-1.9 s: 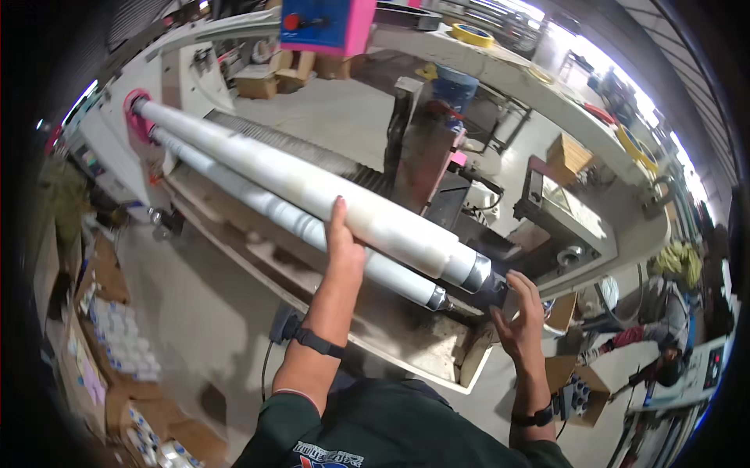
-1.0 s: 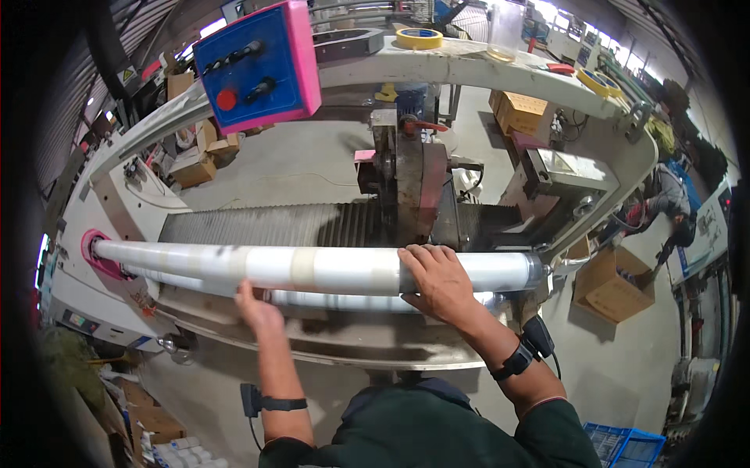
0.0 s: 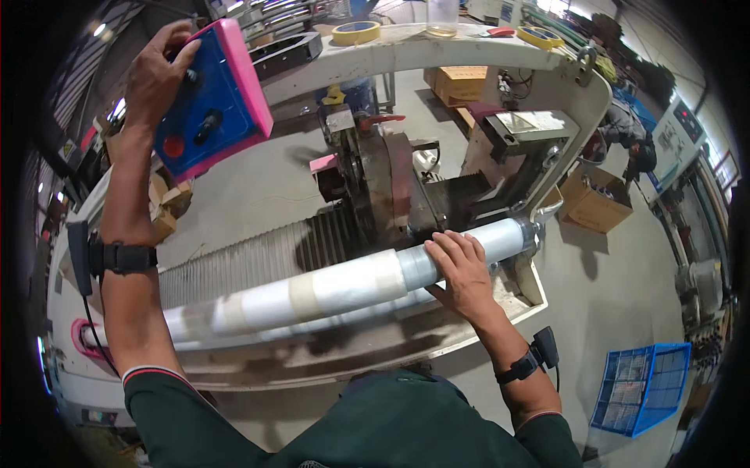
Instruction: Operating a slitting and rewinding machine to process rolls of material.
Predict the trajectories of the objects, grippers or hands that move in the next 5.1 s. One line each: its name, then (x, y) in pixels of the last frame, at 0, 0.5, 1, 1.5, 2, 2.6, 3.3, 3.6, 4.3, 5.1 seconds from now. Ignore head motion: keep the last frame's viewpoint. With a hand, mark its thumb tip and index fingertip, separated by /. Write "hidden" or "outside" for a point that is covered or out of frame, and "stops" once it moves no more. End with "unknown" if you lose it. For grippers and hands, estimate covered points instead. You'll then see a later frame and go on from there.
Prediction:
left hand: (201, 43)/(190, 24) (230, 129)/(209, 104) (229, 128)/(213, 98) (227, 130)/(216, 100) (226, 133)/(215, 101) (207, 130)/(199, 102) (222, 125)/(204, 98) (223, 123)/(204, 97) (240, 125)/(197, 114) (257, 125)/(198, 103)
right hand: (437, 286)/(434, 246) (437, 280)/(434, 243) (438, 282)/(435, 243) (438, 282)/(435, 245) (445, 274)/(438, 244) (434, 277)/(431, 244) stops

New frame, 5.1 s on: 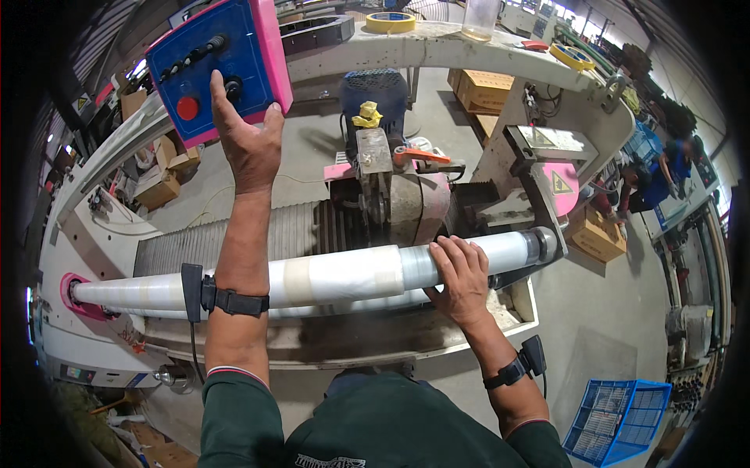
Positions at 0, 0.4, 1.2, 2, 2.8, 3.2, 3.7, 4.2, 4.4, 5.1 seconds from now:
left hand: (275, 104)/(218, 73) (247, 100)/(201, 83) (214, 92)/(208, 85) (236, 86)/(207, 79) (241, 93)/(191, 59) (241, 96)/(193, 47) (256, 93)/(211, 62) (234, 91)/(200, 63) (232, 104)/(196, 75) (239, 127)/(230, 117)
right hand: (435, 285)/(436, 246) (435, 288)/(439, 250) (447, 300)/(448, 265) (448, 300)/(449, 266) (452, 351)/(457, 326) (450, 383)/(455, 369) (460, 395)/(463, 388) (440, 407)/(447, 401) (417, 424)/(426, 418) (448, 411)/(451, 406)

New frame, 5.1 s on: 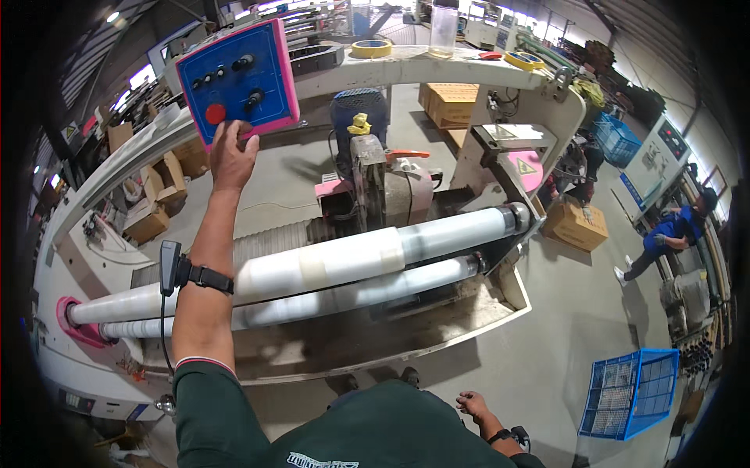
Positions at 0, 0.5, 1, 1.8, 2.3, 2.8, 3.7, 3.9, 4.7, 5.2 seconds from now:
left hand: (253, 137)/(245, 129) (248, 139)/(242, 131) (248, 141)/(242, 131) (247, 140)/(244, 132) (249, 137)/(241, 132) (214, 112)/(202, 120) (214, 115)/(204, 119) (214, 116)/(205, 119) (223, 117)/(208, 117) (276, 90)/(245, 59)
right hand: (457, 400)/(459, 395) (451, 397)/(454, 392) (445, 398)/(448, 394) (441, 400)/(443, 396) (446, 400)/(447, 395) stops

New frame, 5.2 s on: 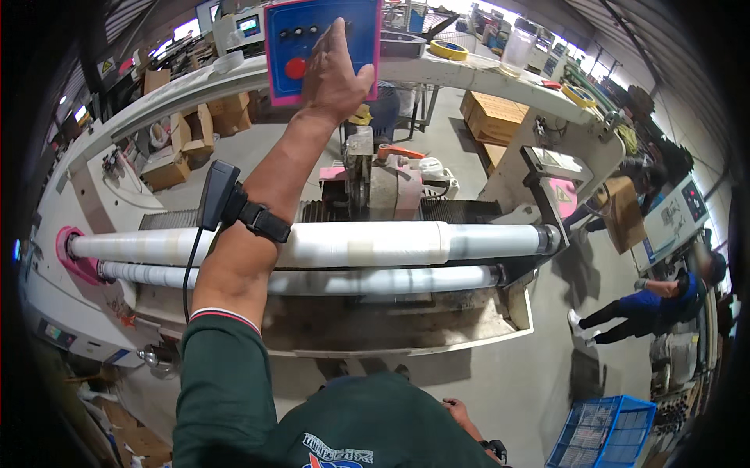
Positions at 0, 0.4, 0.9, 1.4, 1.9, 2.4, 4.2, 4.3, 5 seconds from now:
left hand: (369, 63)/(344, 24) (363, 65)/(346, 22) (352, 372)/(349, 360) (294, 408)/(290, 401) (292, 402)/(288, 397) (302, 434)/(300, 432) (291, 432)/(289, 429) (291, 432)/(289, 429) (285, 432)/(282, 428)
right hand: (441, 404)/(444, 400) (437, 406)/(440, 401) (459, 358)/(464, 343) (467, 256)/(470, 223) (463, 252)/(465, 221) (460, 254)/(463, 219) (461, 255)/(460, 218) (460, 256)/(459, 218) (420, 259)/(416, 219)

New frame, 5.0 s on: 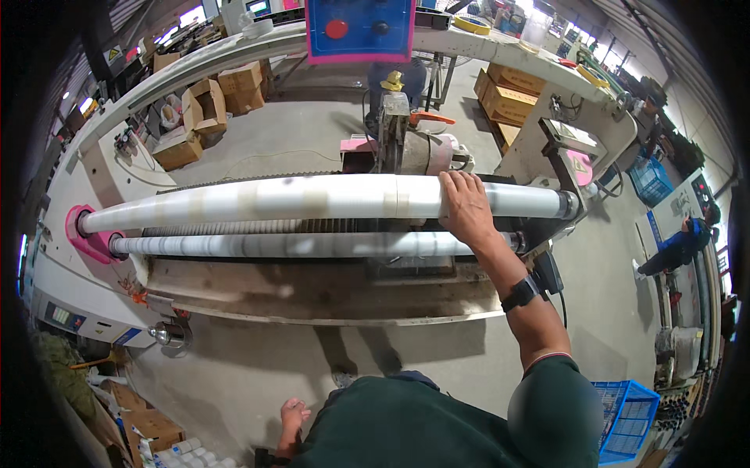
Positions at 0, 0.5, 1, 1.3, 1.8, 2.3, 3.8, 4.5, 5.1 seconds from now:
short white roll section: (436, 197) (464, 198) (472, 198) stops
left hand: (301, 403)/(297, 400) (293, 401)/(290, 398) (277, 395)/(275, 392) (278, 396)/(277, 392) (276, 398)/(276, 396) (277, 398)/(276, 395) (268, 401)/(268, 398) (256, 384)/(257, 381) (224, 358)/(224, 354)
right hand: (448, 215)/(446, 175) (466, 233)/(470, 196) (404, 372)/(410, 354) (412, 376)/(421, 365) (404, 378)/(413, 364) (405, 376)/(414, 367) (386, 291)/(391, 264) (373, 218)/(372, 180) (365, 214)/(359, 176)

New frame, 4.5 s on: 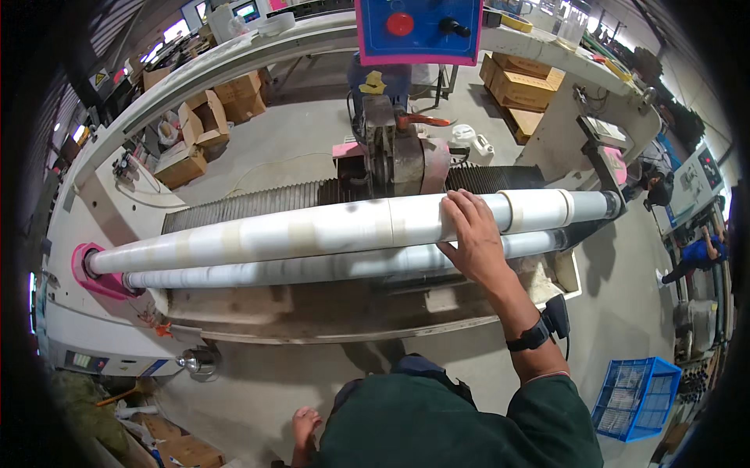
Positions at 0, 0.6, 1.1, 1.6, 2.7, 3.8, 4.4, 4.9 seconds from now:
wider white roll section: (436, 219) (436, 219) (436, 219) (436, 219) (436, 219) (436, 219) (435, 216) (452, 213)
left hand: (309, 411)/(309, 407) (270, 388)/(268, 384) (275, 387)/(274, 381) (267, 386)/(267, 382) (271, 385)/(272, 381) (271, 385)/(272, 381) (273, 391)/(273, 388) (271, 392)/(273, 389)
right hand: (448, 240)/(451, 201) (436, 235)/(430, 195) (431, 231)/(425, 193) (431, 231)/(424, 196) (431, 230)/(424, 192) (408, 237)/(403, 199) (357, 229)/(346, 203) (385, 237)/(372, 199)

